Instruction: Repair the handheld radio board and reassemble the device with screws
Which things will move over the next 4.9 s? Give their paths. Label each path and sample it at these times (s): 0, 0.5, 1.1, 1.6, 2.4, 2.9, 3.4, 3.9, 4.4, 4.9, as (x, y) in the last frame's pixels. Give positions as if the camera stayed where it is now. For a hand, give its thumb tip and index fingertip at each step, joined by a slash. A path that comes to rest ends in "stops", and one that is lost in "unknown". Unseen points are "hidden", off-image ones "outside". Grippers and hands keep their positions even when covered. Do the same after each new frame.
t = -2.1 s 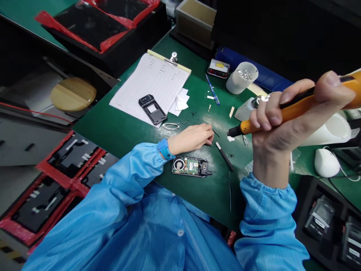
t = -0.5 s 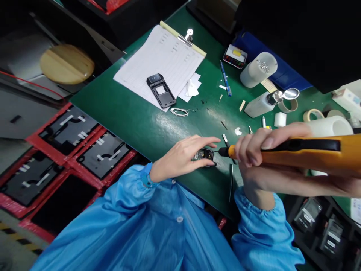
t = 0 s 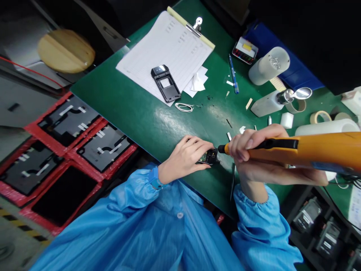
orange electric screwdriver: (296, 151) (289, 151) (285, 150) (286, 152) (288, 151) (294, 173) (300, 181) (279, 183) (297, 193) (342, 180)
open handheld radio with circuit board: (203, 157) (204, 156) (204, 156) (205, 156) (205, 157) (205, 155) (203, 153) (203, 153) (203, 153) (199, 150)
left hand: (210, 164)/(212, 149) (213, 164)/(209, 154) (214, 162)/(208, 154) (213, 162)/(213, 148) (214, 160)/(212, 147) (210, 156)/(208, 156) (209, 158)/(206, 157) (210, 158)/(205, 158) (209, 162)/(207, 160) (211, 163)/(208, 163)
right hand: (346, 173)/(251, 149) (332, 168)/(242, 150) (316, 173)/(241, 154) (313, 188)/(231, 150) (348, 171)/(243, 157) outside/(257, 177) (349, 202)/(246, 178) (299, 199)/(235, 181) (335, 217)/(240, 188) unknown

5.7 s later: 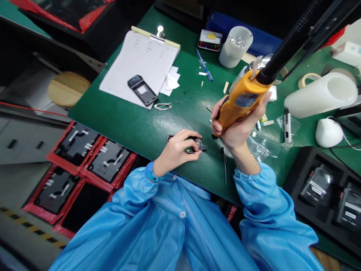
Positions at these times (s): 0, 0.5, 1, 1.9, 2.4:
orange electric screwdriver: (240, 102) (242, 98) (242, 96) stops
left hand: (200, 148)/(196, 152) (194, 142)/(191, 143) (198, 151)/(193, 152) (194, 148)/(190, 152) (182, 149)/(178, 152)
right hand: (272, 90)/(214, 117) (300, 80)/(216, 115) (290, 80)/(215, 115) (273, 79)/(215, 114) (296, 75)/(217, 114)

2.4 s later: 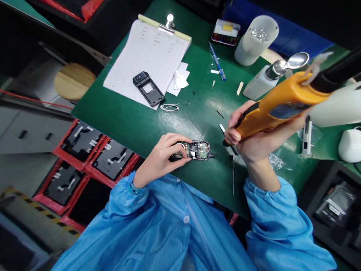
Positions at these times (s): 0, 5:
orange electric screwdriver: (274, 108) (265, 127)
left hand: (189, 156)/(184, 159) (214, 139)/(217, 125)
right hand: outside/(235, 126) (301, 113)/(259, 128)

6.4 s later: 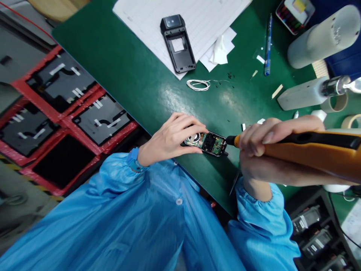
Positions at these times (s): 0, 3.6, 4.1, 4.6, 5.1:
orange electric screwdriver: (310, 148) (318, 123) (336, 118) outside outside
open handheld radio with circuit board: (206, 142) (207, 144) (213, 148) stops
left hand: (206, 154)/(207, 133) (208, 152)/(213, 135) (222, 158)/(231, 142) (225, 160)/(232, 142) (224, 155)/(232, 143)

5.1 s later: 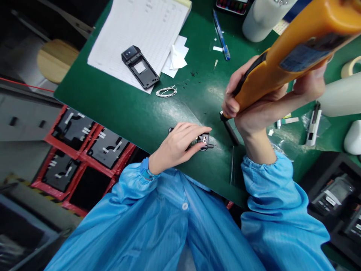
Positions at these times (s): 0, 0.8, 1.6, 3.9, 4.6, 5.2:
orange electric screwdriver: (282, 62) (277, 65) (331, 59) hidden (307, 77) (308, 70)
left hand: (206, 145)/(211, 131) (206, 147)/(206, 135) (209, 145)/(209, 133) (242, 118)/(237, 118) (229, 111)/(225, 109) (229, 107)/(225, 109)

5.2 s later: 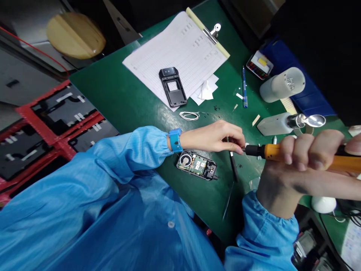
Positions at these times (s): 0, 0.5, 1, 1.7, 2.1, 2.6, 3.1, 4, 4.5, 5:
orange electric screwdriver: (312, 156) (316, 155) (312, 150) (326, 159) (333, 201) (306, 196) (281, 195) (271, 218) (270, 229) (263, 232)
left hand: (244, 154)/(239, 154) (234, 152)/(245, 140) (220, 143)/(225, 138) (219, 148)/(219, 150) (213, 173)/(218, 158) (205, 174)/(206, 158) (205, 173)/(207, 158) (203, 172)/(208, 156) stops

